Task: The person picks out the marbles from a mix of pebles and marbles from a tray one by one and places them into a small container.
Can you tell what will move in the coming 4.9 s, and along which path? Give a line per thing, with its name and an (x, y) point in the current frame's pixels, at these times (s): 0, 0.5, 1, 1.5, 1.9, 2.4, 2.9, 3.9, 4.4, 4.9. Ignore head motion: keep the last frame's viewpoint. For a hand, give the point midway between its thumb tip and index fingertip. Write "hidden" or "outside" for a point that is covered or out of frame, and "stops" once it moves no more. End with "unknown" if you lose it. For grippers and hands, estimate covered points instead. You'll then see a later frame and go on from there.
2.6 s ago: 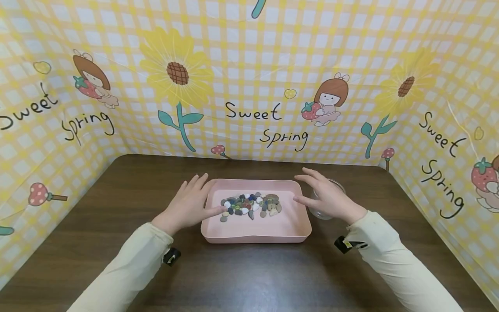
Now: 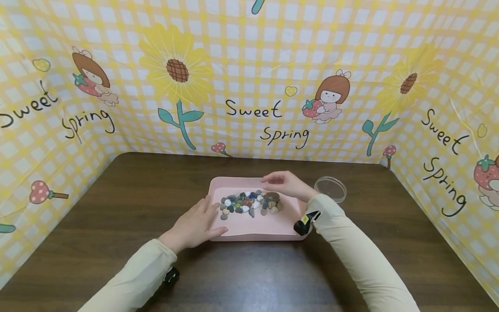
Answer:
green glass marble: hidden hidden (261, 198) (262, 199) (262, 199) (261, 199) (261, 199) (263, 196) (266, 191) (270, 188)
right hand: (254, 184) (253, 188) (253, 196) (253, 200) (254, 201) (254, 200) (254, 200) (256, 196) (258, 191) (261, 188)

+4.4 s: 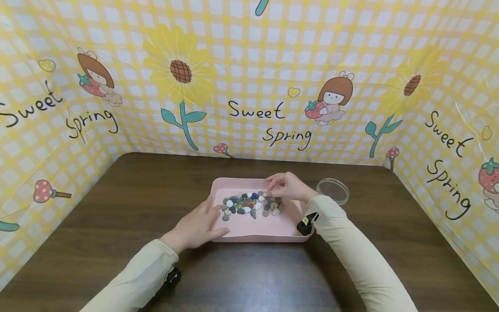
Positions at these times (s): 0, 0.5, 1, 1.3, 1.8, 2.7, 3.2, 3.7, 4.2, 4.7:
green glass marble: (268, 192) (272, 189) (277, 188) (283, 187) (293, 186) (308, 185) (318, 185) (331, 184) (335, 184) (336, 188)
right hand: (260, 192) (263, 189) (270, 187) (275, 186) (283, 185) (301, 185) (311, 183) (323, 183) (328, 184) (328, 187)

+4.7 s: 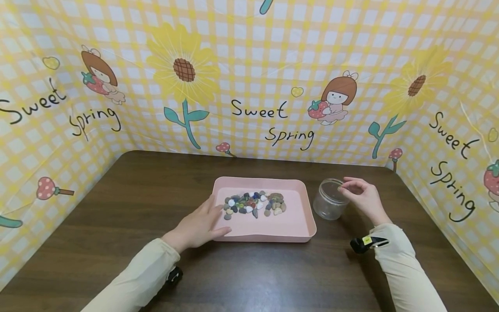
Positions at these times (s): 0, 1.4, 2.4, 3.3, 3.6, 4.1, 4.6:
right hand: (331, 187) (332, 186) (302, 176) (277, 179) (271, 179) (265, 184) (263, 190)

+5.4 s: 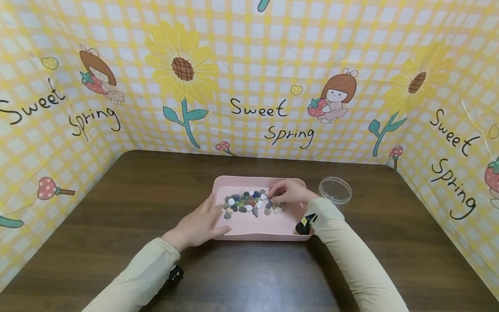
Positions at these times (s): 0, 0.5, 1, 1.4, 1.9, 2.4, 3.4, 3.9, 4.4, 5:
dark glass marble: (269, 198) (269, 199) (269, 198) (270, 198) (269, 197) (270, 194) (273, 189) (277, 186) (281, 186) (289, 185)
right hand: (262, 198) (261, 199) (261, 199) (261, 199) (262, 197) (263, 193) (265, 187) (269, 185) (273, 185) (280, 185)

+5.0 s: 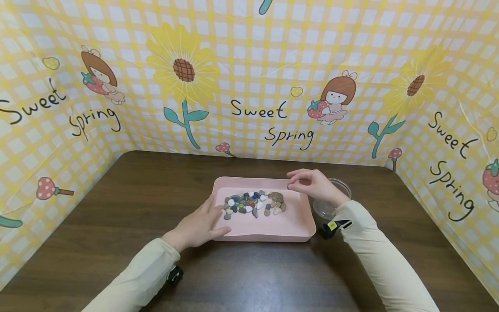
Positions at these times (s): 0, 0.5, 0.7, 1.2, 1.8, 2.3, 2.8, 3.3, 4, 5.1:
dark glass marble: (288, 186) (298, 184) (301, 185) (307, 185) (318, 185) (328, 185) (334, 183) (336, 184) hidden hidden
right hand: (280, 186) (289, 184) (291, 184) (297, 185) (309, 185) (319, 184) (325, 182) (327, 183) (326, 183) (309, 173)

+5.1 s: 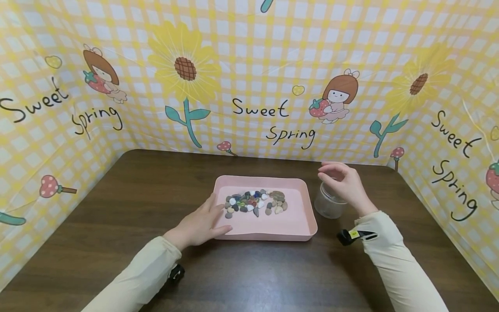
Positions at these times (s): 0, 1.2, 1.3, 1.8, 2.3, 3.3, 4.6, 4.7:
right hand: (310, 172) (277, 176) (275, 178) (268, 181) (267, 186) (267, 197) stops

